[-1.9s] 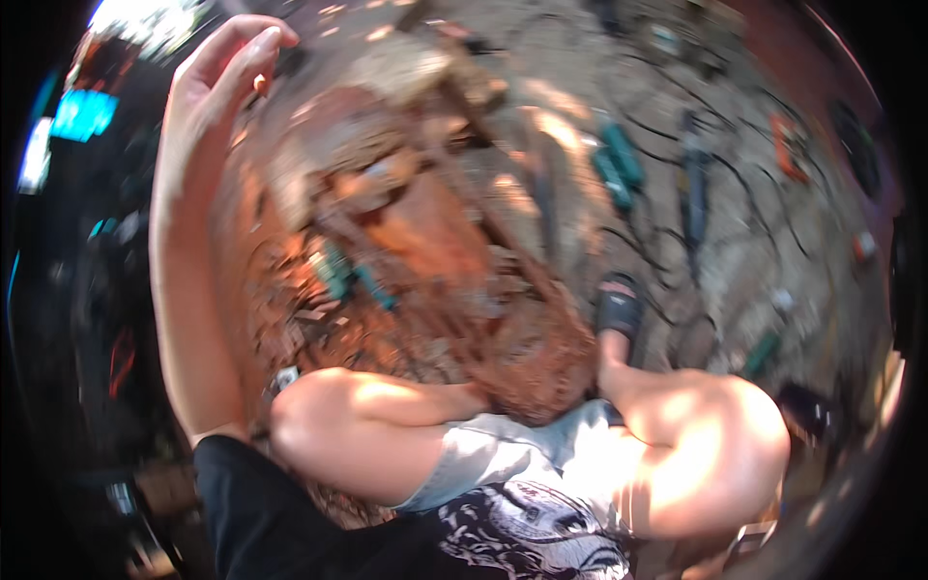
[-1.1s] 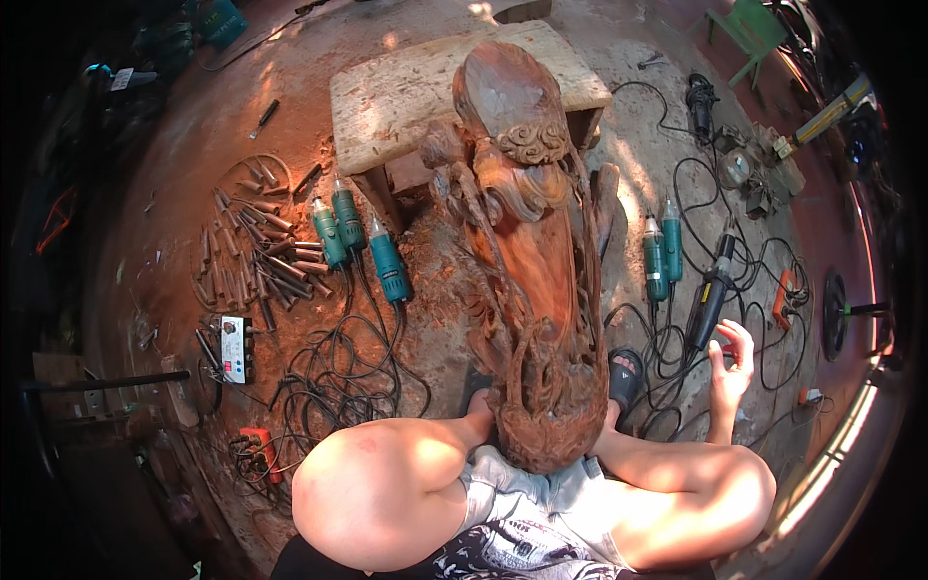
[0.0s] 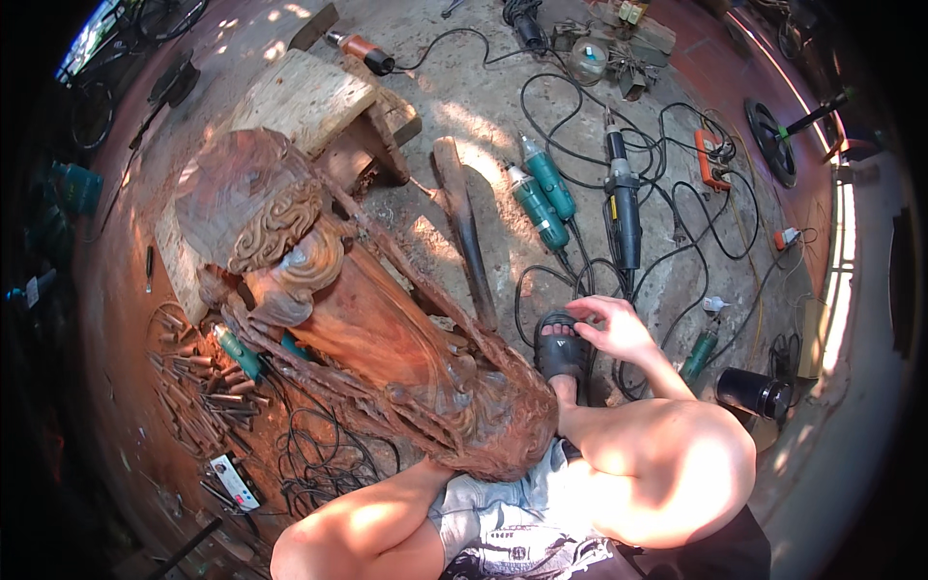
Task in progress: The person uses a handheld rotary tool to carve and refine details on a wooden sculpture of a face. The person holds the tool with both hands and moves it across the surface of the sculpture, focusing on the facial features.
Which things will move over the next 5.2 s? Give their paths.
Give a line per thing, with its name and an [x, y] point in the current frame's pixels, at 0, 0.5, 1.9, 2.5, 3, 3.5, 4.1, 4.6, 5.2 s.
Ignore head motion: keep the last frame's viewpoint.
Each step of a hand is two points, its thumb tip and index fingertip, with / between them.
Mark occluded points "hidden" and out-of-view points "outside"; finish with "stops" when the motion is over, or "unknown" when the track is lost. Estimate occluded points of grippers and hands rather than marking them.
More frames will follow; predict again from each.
teal rotary carving tool: [547, 177] [544, 176] [562, 185] [518, 504] [379, 509] [337, 475] [307, 447] [312, 444] [305, 439]
left hand: [370, 454]/[370, 454] [325, 444]/[324, 439] [184, 377]/[167, 359] [537, 430]/[582, 406] [468, 467]/[459, 471] [442, 452]/[427, 447] [418, 430]/[403, 423] [418, 425]/[399, 414] [407, 419]/[380, 411]
right hand: [578, 326]/[569, 304] [552, 218]/[566, 197] [565, 179]/[558, 195] [599, 561]/[570, 445] [530, 554]/[445, 517] [477, 523]/[390, 512] [432, 493]/[359, 485] [464, 534]/[399, 510] [465, 540]/[384, 508]

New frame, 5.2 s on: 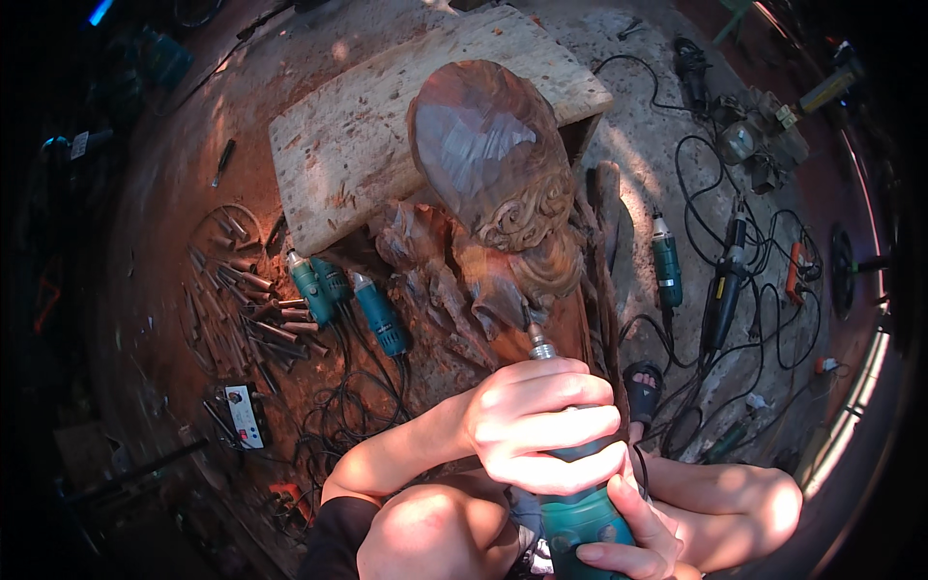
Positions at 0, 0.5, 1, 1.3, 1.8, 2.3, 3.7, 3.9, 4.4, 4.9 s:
teal rotary carving tool: [576, 476] [572, 476] [568, 469] [573, 467] [585, 486] [585, 478] [595, 487] [588, 489] [590, 488] [593, 480]
left hand: [612, 452]/[617, 446] [606, 454]/[616, 445] [600, 440]/[611, 441] [600, 433]/[616, 436] [602, 461]/[628, 460] [616, 457]/[622, 448] [629, 470]/[639, 458] [632, 472]/[641, 459] [635, 481]/[644, 469] [628, 472]/[639, 456]
right hand: [628, 560]/[578, 534] [624, 560]/[567, 536] [633, 542]/[575, 525] [638, 535]/[584, 527] [654, 522]/[607, 524] [654, 527]/[601, 528] [640, 542]/[628, 516] [625, 532]/[636, 507] [622, 528]/[635, 494] [651, 514]/[638, 508]

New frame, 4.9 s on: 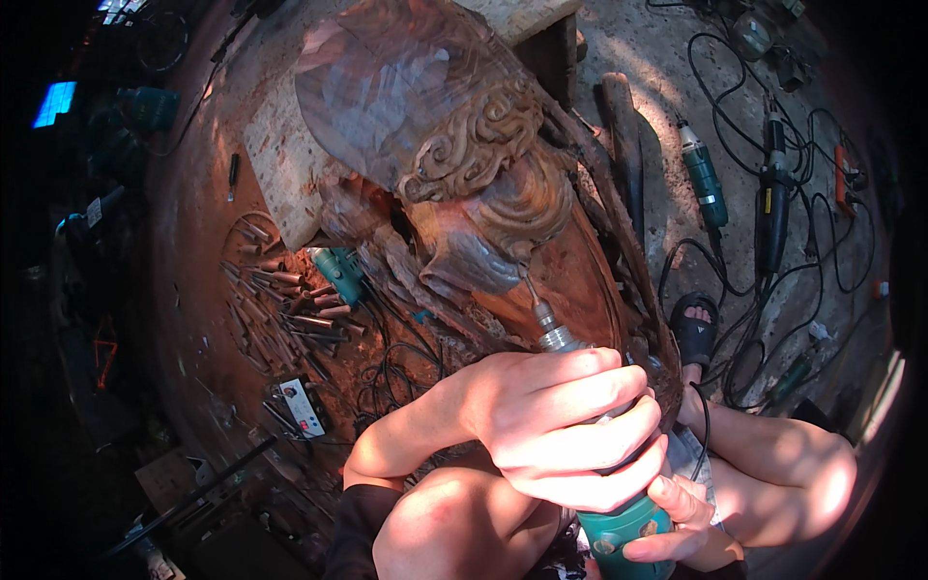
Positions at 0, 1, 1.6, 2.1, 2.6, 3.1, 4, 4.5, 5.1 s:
teal rotary carving tool: [610, 467] [674, 457] [683, 448] [690, 439] [720, 428] [643, 477] [656, 456] stops
left hand: [653, 457]/[663, 442] [709, 432]/[715, 408] [713, 416]/[716, 396] [711, 415]/[723, 385] [748, 403]/[749, 395] [688, 467]/[695, 448] [680, 416]/[704, 427] [673, 406]/[706, 420] [669, 411]/[700, 416]
right hand: [682, 505]/[659, 507] [694, 523]/[677, 504] [693, 509]/[672, 478] [703, 513]/[683, 477] [725, 516]/[697, 474] [729, 501]/[683, 470] [761, 461]/[704, 427] [774, 447]/[709, 418] [774, 429]/[705, 396]

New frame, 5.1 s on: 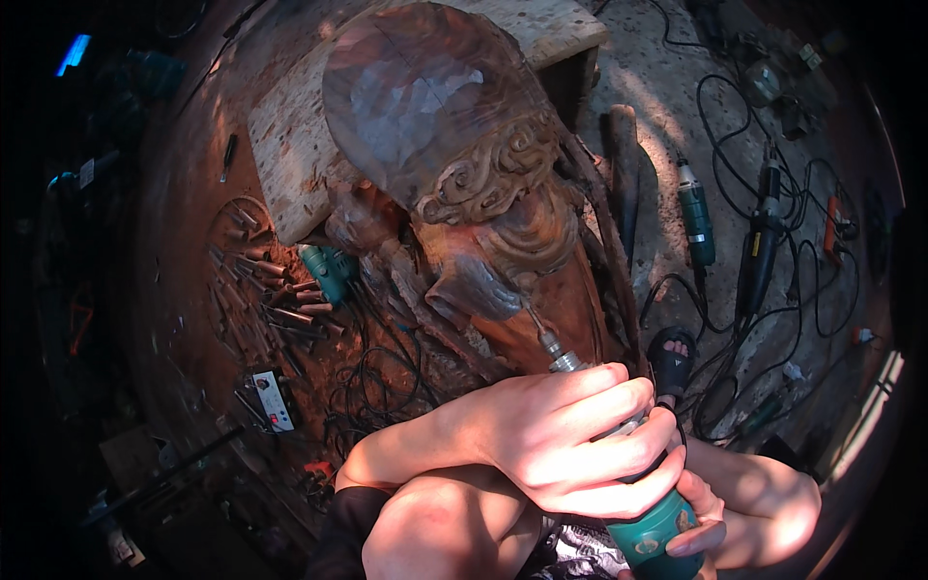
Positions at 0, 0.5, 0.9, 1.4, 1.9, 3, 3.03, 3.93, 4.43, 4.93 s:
teal rotary carving tool: [632, 476] [626, 475] [621, 481] [608, 489] [591, 491] [610, 483] [611, 482] [617, 481] [657, 470] [667, 416]
left hand: [646, 440]/[676, 447] [650, 450]/[663, 445] [648, 457]/[660, 460] [641, 460]/[648, 479] [633, 461]/[636, 473] [629, 434]/[655, 439] [628, 435]/[655, 440] [609, 497]/[670, 455] [666, 428]/[694, 440] [650, 391]/[683, 361]
right hand: [745, 463]/[680, 428] [732, 499]/[667, 455] [718, 511]/[656, 465] [713, 515]/[646, 468] [700, 526]/[633, 472] [727, 534]/[630, 482] [729, 536]/[629, 482] [726, 519]/[639, 456] [733, 503]/[652, 435] [700, 492]/[689, 410]

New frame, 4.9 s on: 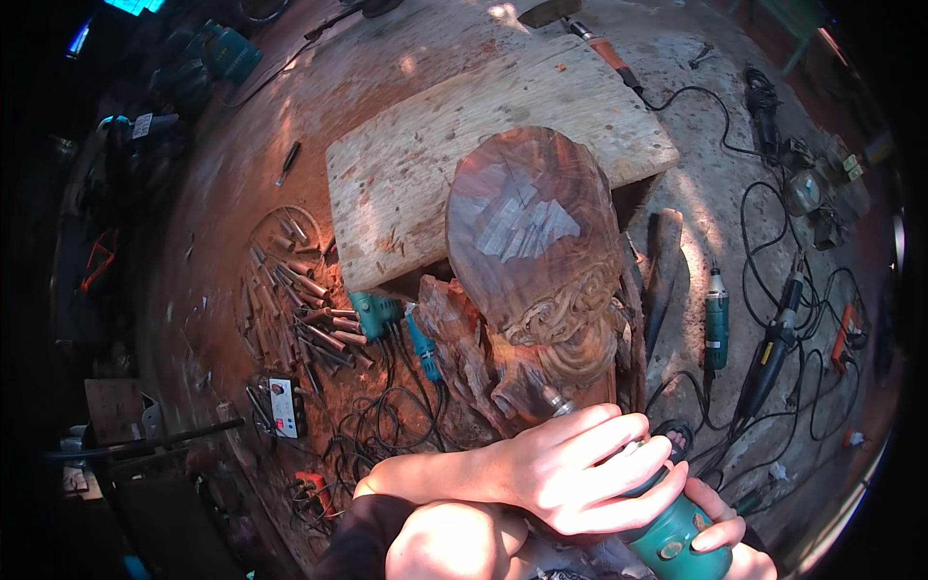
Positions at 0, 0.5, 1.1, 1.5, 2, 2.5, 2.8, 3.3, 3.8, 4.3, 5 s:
teal rotary carving tool: [650, 500] [650, 495] [641, 513] [641, 520] [621, 530] [674, 498] [674, 495] [678, 489] [647, 516] [613, 524] [605, 530]
left hand: [640, 480]/[670, 464] [641, 473]/[673, 452] [647, 472]/[672, 473] [622, 509]/[662, 493] [594, 509]/[646, 499] [658, 500]/[700, 490] [666, 451]/[692, 485] [658, 490]/[692, 481] [661, 509]/[683, 510] [605, 510]/[649, 508] [614, 516]/[650, 522]
right hand: [665, 565]/[670, 497] outside/[694, 532] outside/[680, 560] outside/[681, 559] outside/[698, 557] outside/[756, 526] outside/[760, 515] outside/[762, 510] outside/[737, 483] [704, 575]/[668, 501] outside/[651, 530]

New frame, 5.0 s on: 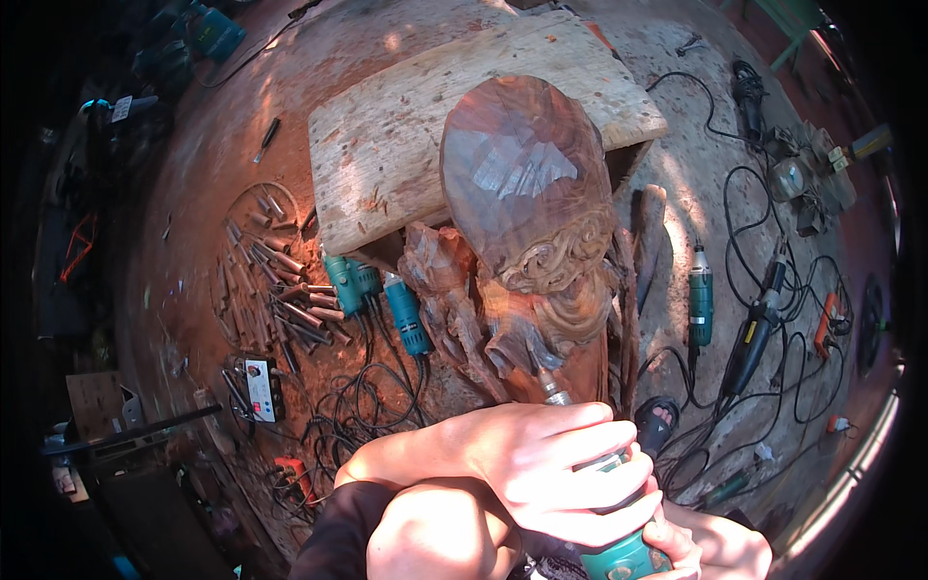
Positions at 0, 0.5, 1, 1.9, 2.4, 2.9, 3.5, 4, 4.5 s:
teal rotary carving tool: [606, 503] [598, 520] [596, 507] [602, 498] [593, 521] [674, 524] [666, 507] [671, 512] [659, 512]
left hand: [617, 487]/[659, 488] [607, 508]/[646, 504] [623, 503]/[639, 486] [619, 479]/[641, 471] [602, 513]/[638, 496] [678, 500]/[703, 527] [675, 486]/[692, 503] [681, 490]/[697, 507] [670, 502]/[699, 477]
right hand: [707, 563]/[650, 505] [682, 575]/[649, 492] [688, 523]/[625, 489] [655, 552]/[632, 481] [658, 550]/[646, 482] [713, 535]/[758, 478] [721, 529]/[769, 495] [716, 535]/[758, 505] [717, 547]/[754, 522]

